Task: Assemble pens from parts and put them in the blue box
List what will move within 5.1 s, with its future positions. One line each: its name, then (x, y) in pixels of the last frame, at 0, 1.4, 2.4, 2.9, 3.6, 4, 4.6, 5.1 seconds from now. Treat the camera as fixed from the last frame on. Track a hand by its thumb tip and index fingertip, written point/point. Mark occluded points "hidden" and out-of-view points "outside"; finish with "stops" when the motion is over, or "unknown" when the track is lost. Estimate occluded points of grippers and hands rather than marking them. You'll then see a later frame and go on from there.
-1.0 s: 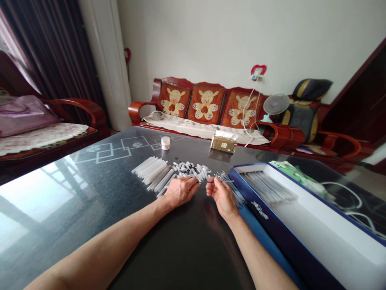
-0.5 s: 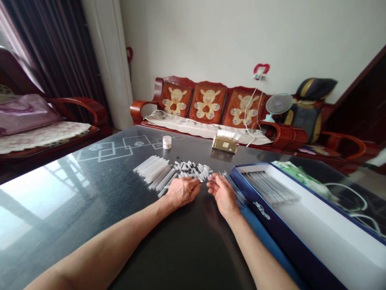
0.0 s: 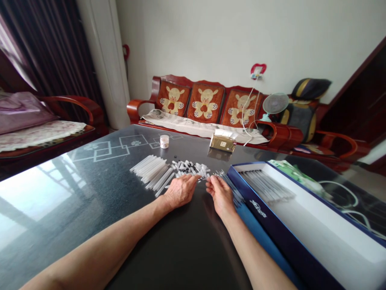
left hand: (195, 184)/(200, 177) (190, 185)/(193, 185) (201, 172)/(203, 171) (200, 173)/(202, 172) (199, 172)/(200, 173) stops
right hand: (211, 176)/(212, 177) (186, 149)/(184, 149) (206, 171)/(207, 169) (203, 172)/(205, 170) (202, 173)/(203, 171) (205, 169)/(202, 174) stops

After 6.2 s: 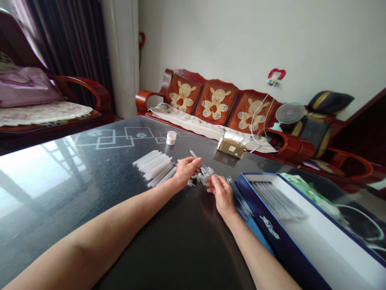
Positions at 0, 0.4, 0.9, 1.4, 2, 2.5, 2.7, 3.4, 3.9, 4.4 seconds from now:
translucent white pen barrel: (198, 161) (197, 162) (203, 164) (203, 166) (208, 172) (211, 176) stops
translucent pen cap: hidden hidden hidden (216, 176) (224, 173) (218, 175) (217, 175) (213, 177) (213, 180) (216, 180)
left hand: (201, 158)/(200, 165) (199, 160)/(200, 158) (205, 163)/(204, 169) (204, 166)/(203, 169) (209, 174)/(206, 179) (210, 179)/(207, 182) (210, 179)/(207, 182) stops
right hand: (213, 176)/(210, 178) (210, 176)/(204, 180) (229, 184)/(225, 185) (219, 184)/(215, 176) (222, 176)/(228, 173) (220, 176)/(222, 171) (221, 175)/(222, 172) (217, 176)/(216, 174) (214, 178)/(214, 177) (212, 182)/(211, 178)

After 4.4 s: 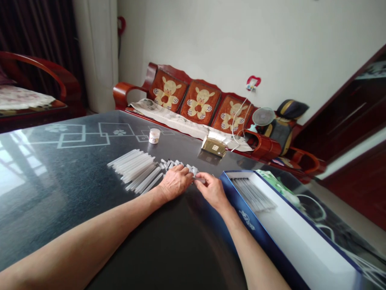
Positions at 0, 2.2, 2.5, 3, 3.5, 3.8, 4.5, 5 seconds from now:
translucent white pen barrel: hidden (170, 156) (180, 161) (194, 167) (191, 163) (190, 169) (193, 173) (192, 172)
thin pen refill: hidden hidden (205, 184) (205, 176) (213, 167) (215, 168) (210, 170) (201, 171)
left hand: (192, 180)/(189, 180) (168, 161)/(173, 152) (176, 161)/(182, 157) (187, 169)/(182, 173) (187, 169)/(192, 160) (187, 174)/(194, 168) (196, 176)/(199, 180) (192, 174)/(196, 174)
right hand: (196, 181)/(195, 178) (212, 175)/(210, 173) (209, 183)/(206, 183) (206, 176)/(205, 179) (213, 165)/(210, 165) (214, 165)/(212, 165) (199, 170)/(194, 167) (212, 167)/(213, 168)

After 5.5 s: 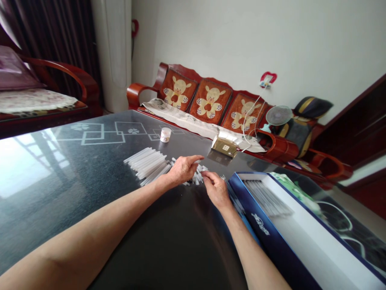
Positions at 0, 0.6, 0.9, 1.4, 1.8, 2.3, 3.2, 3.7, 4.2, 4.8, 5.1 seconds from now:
translucent white pen barrel: (195, 162) (190, 157) (190, 158) (191, 158) (194, 162) (199, 171) (199, 174) (201, 174) stops
small black pen end plug: hidden hidden hidden hidden (196, 179) (204, 173) (203, 175) (204, 175) (204, 174) hidden hidden
left hand: (196, 164)/(203, 158) (189, 158)/(195, 153) (190, 159)/(196, 154) (190, 160)/(197, 156) (192, 164)/(199, 160) (198, 174)/(203, 172) (198, 176)/(200, 177) (199, 176)/(200, 179) stops
right hand: (204, 177)/(201, 174) (195, 183)/(189, 179) (196, 183)/(190, 181) (196, 184)/(190, 178) (198, 180)/(195, 179) (204, 174)/(206, 173) (207, 177)/(204, 176) (206, 177)/(206, 175) (205, 177)/(205, 173) (209, 172)/(205, 183) (208, 176)/(206, 178)

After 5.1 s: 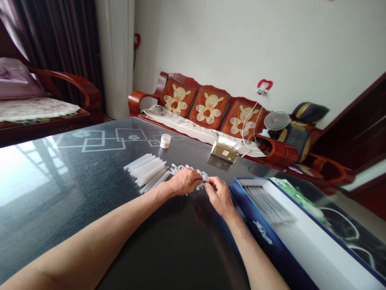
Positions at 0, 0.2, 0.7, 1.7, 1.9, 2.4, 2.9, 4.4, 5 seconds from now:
translucent white pen barrel: (203, 182) (204, 182) (204, 183) (204, 183) (203, 181) (186, 158) (184, 156) (202, 183) (203, 184)
translucent pen cap: hidden hidden hidden hidden hidden hidden (186, 194) (209, 182) (207, 183)
left hand: (201, 180)/(201, 183) (202, 182)/(202, 185) (201, 184)/(201, 187) (201, 184)/(200, 188) (202, 182)/(203, 182) (190, 153)/(191, 159) (188, 157)/(190, 160) (206, 185)/(203, 193) (199, 187)/(198, 189)
right hand: (207, 183)/(206, 184) (209, 180)/(205, 187) (208, 183)/(205, 187) (206, 181)/(203, 192) (207, 179)/(203, 187) (191, 186)/(185, 184) (190, 197)/(183, 197) (213, 178)/(214, 177) (211, 179)/(213, 180)

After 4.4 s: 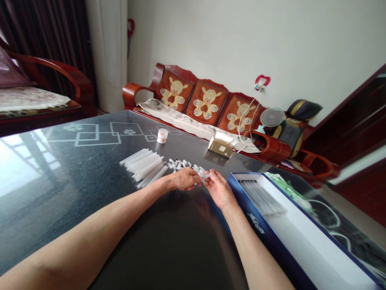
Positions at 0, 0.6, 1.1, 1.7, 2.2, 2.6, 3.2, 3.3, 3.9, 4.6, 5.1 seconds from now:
translucent white pen barrel: (200, 178) (200, 179) (201, 175) (268, 191) hidden hidden hidden hidden hidden hidden hidden
translucent white pen barrel: hidden hidden hidden hidden hidden hidden (181, 165) (187, 170) (189, 177) (187, 174) (185, 179)
thin pen refill: hidden hidden hidden hidden hidden hidden hidden hidden (214, 187) (218, 181) (210, 179)
left hand: (203, 180)/(200, 187) (197, 182)/(195, 183) (200, 177)/(195, 175) (190, 161)/(193, 150) (171, 149)/(172, 150) (161, 175)/(162, 170) (180, 167)/(187, 165) (185, 175)/(191, 169) (189, 179)/(193, 178) (191, 177)/(195, 170) (194, 180)/(195, 176)
right hand: (211, 173)/(211, 172) (208, 174)/(210, 174) (205, 177)/(203, 175) (266, 192)/(262, 194) (249, 198)/(249, 205) (232, 190)/(227, 189) (200, 184)/(195, 180) (203, 184)/(198, 180) (216, 188)/(214, 192) (213, 174)/(207, 174) (206, 174)/(204, 175)

